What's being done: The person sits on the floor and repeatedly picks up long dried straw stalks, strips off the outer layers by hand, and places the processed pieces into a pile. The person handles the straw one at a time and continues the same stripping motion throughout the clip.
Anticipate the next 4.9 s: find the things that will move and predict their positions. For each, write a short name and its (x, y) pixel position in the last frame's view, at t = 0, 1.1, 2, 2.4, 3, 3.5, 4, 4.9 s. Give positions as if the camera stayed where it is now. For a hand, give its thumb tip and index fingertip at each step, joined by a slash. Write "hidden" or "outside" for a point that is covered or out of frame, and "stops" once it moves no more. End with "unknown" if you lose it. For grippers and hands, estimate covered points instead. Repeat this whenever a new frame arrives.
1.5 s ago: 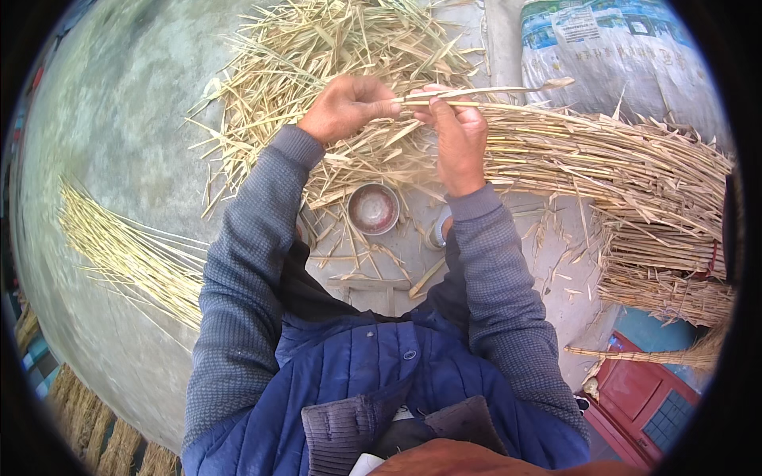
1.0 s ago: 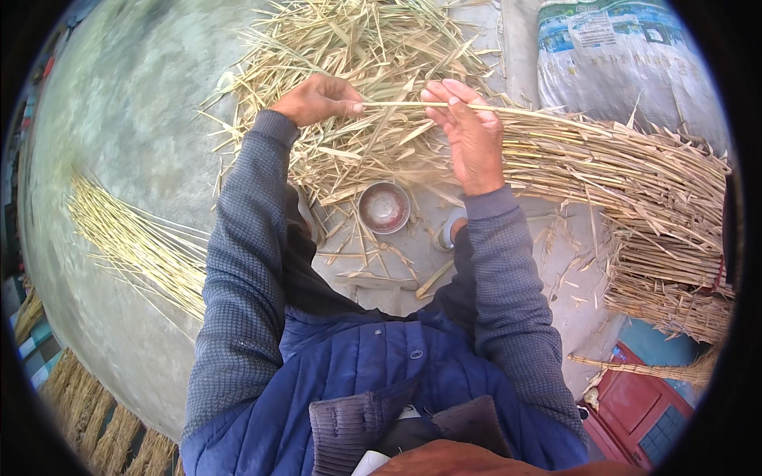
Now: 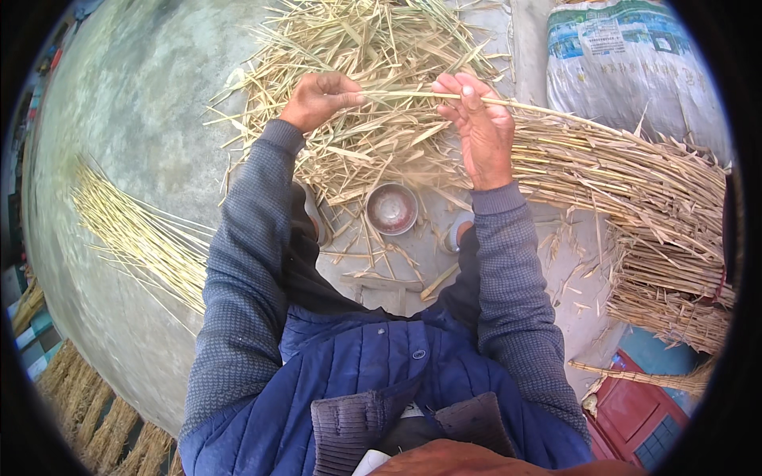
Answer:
long dried straw stalk: (464, 98) (479, 97) (465, 96) (456, 99) (457, 92) (443, 88) (437, 94) (430, 93)
left hand: (361, 100)/(357, 94) (395, 114)/(388, 91) (398, 104)/(391, 95) (312, 47)/(309, 45) (336, 104)/(328, 97) (383, 92)/(374, 87) (404, 93)/(397, 83) (396, 94)/(391, 84)
right hand: (469, 88)/(457, 74) (466, 88)/(456, 86) (471, 91)/(468, 90) (472, 91)/(472, 91) (470, 88)/(466, 89) (456, 92)/(451, 82) (454, 92)/(445, 89) (439, 92)/(434, 87)

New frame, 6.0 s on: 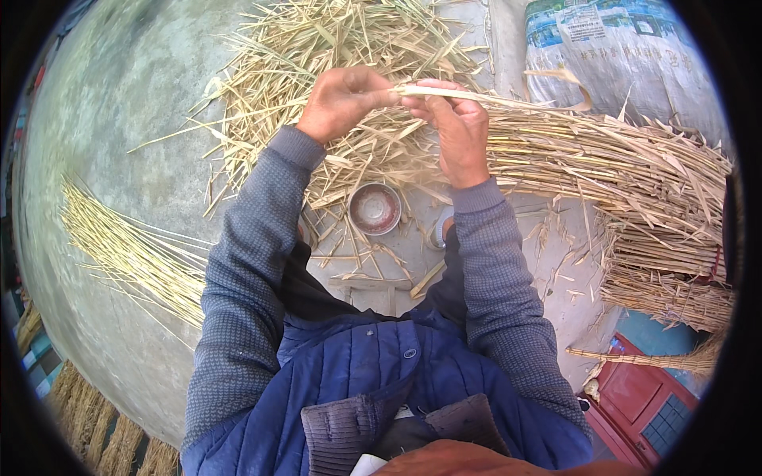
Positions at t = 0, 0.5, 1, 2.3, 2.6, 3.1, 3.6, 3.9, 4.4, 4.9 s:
long dried straw stalk: (402, 92) (396, 86) (398, 91) (391, 89) (390, 87) (392, 88) (385, 81) (379, 85) (381, 91) (374, 90)
left hand: (394, 92)/(387, 89) (354, 93)/(351, 88) (320, 60)/(303, 48) (399, 92)/(392, 86) (379, 95)/(369, 87) (287, 35)/(284, 36) (361, 87)/(353, 84) (326, 97)/(314, 91) (378, 66)/(375, 67) (352, 73)/(343, 62)
right hand: (429, 92)/(420, 84) (447, 88)/(439, 82) (435, 88)/(425, 83) (436, 91)/(427, 84) (449, 90)/(440, 86) (457, 87)/(454, 82) (431, 82)/(425, 81) (461, 82)/(456, 84) (435, 92)/(430, 87) (425, 86)/(422, 84)

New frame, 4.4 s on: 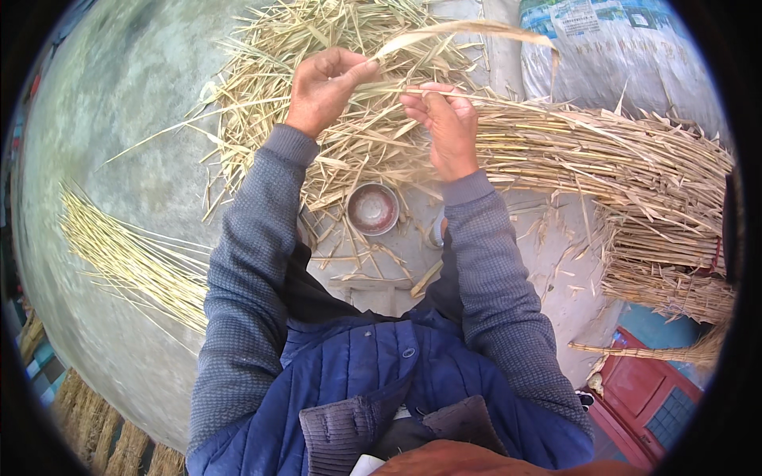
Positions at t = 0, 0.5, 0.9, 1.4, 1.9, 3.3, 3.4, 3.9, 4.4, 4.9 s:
long dried straw stalk: (375, 92) (368, 90) (361, 78) (361, 88) (353, 92) (336, 90) (327, 96) (315, 92) (308, 101) (312, 104)
left hand: (371, 66)/(368, 67) (345, 74)/(336, 63) (338, 86)/(330, 85) (381, 97)/(375, 89) (273, 30)/(267, 28) (318, 45)/(312, 44) (278, 36)/(272, 36) (355, 90)/(346, 87) (391, 102)/(380, 96) (275, 36)/(272, 37)
right hand: (429, 91)/(424, 85) (419, 85)/(416, 83) (447, 80)/(442, 72) (432, 81)/(426, 76) (442, 81)/(444, 85) (431, 85)/(429, 85) (435, 85)/(432, 84) (421, 82)/(415, 81) (426, 88)/(417, 80) (435, 91)/(430, 87)

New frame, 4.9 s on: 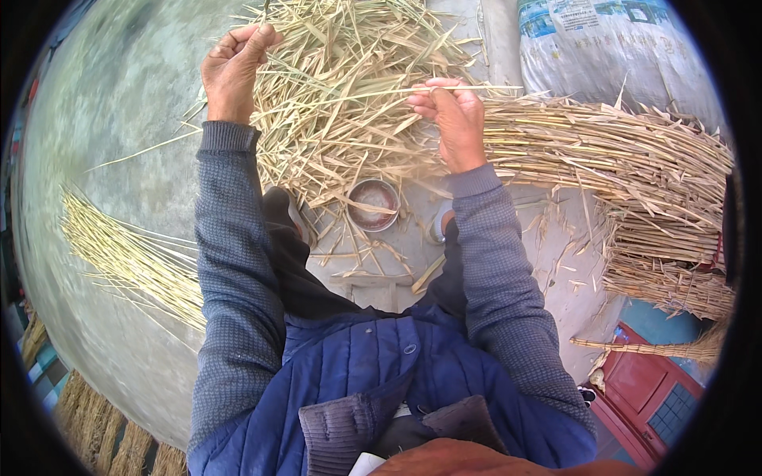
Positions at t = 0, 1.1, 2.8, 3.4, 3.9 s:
long dried straw stalk: (310, 101) (287, 101) (167, 312) hidden hidden
left hand: (272, 33)/(269, 35) (388, 87)/(380, 80) (171, 314)/(169, 306) (316, 153)/(309, 142) (300, 169)/(292, 152)
right hand: (434, 86)/(428, 82) (421, 79)/(417, 75) (394, 115)/(399, 112) (372, 216)/(374, 210) (385, 25)/(389, 7)

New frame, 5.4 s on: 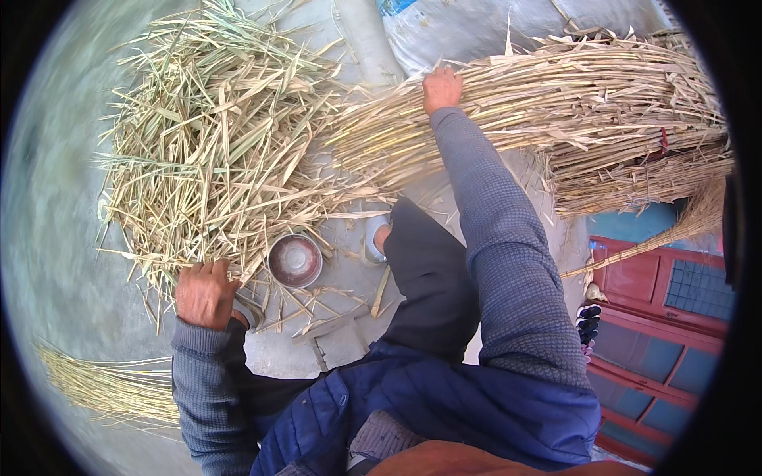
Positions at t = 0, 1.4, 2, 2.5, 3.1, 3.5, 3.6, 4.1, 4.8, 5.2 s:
long dried straw stalk: (500, 68) (357, 143) (360, 107) (362, 125) (323, 135) (311, 149) (303, 156) (240, 246) (229, 238) (265, 213)
left hand: (235, 286)/(224, 265) (222, 210)/(214, 206) (174, 209)/(173, 205) (228, 214)/(213, 197) (160, 247)/(157, 239) (155, 251)/(144, 253) (154, 257)/(143, 257) (141, 276)/(133, 266) (130, 278)/(128, 276) (148, 270)/(141, 272)
right hand: (431, 89)/(429, 86) (304, 205)/(290, 194) (257, 166)/(257, 161) (240, 185)/(242, 181) (261, 169)/(260, 164) (269, 167)/(271, 163) (269, 168)/(274, 162) (147, 302)/(136, 291) (140, 267)/(138, 257) (153, 263)/(152, 251)

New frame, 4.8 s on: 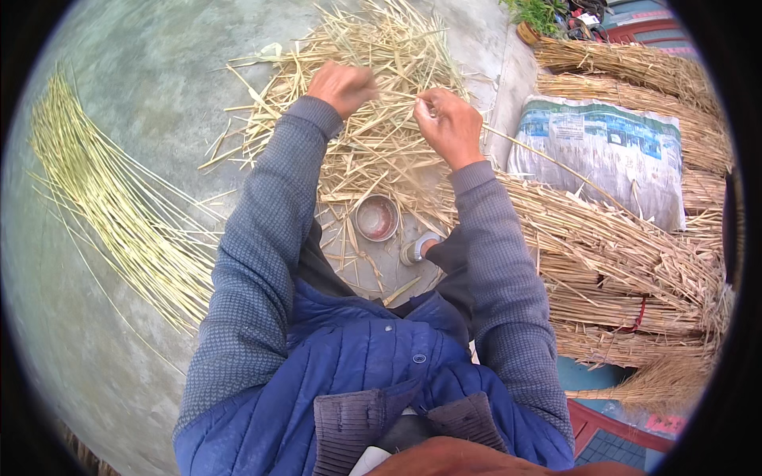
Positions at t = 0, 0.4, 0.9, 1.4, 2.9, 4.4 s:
long dried straw stalk: (524, 145) (527, 152) (537, 162) (537, 152) (547, 161) (532, 150)
left hand: (380, 97)/(371, 93) (375, 109)/(368, 104) (381, 110)/(380, 105) (382, 125)/(377, 114) (392, 125)/(390, 121) (447, 101)/(442, 99)
right hand: (423, 104)/(424, 99) (423, 111)/(422, 107) (428, 144)/(428, 140) (433, 123)/(438, 122) (527, 150)/(522, 146) (500, 127)/(493, 130)

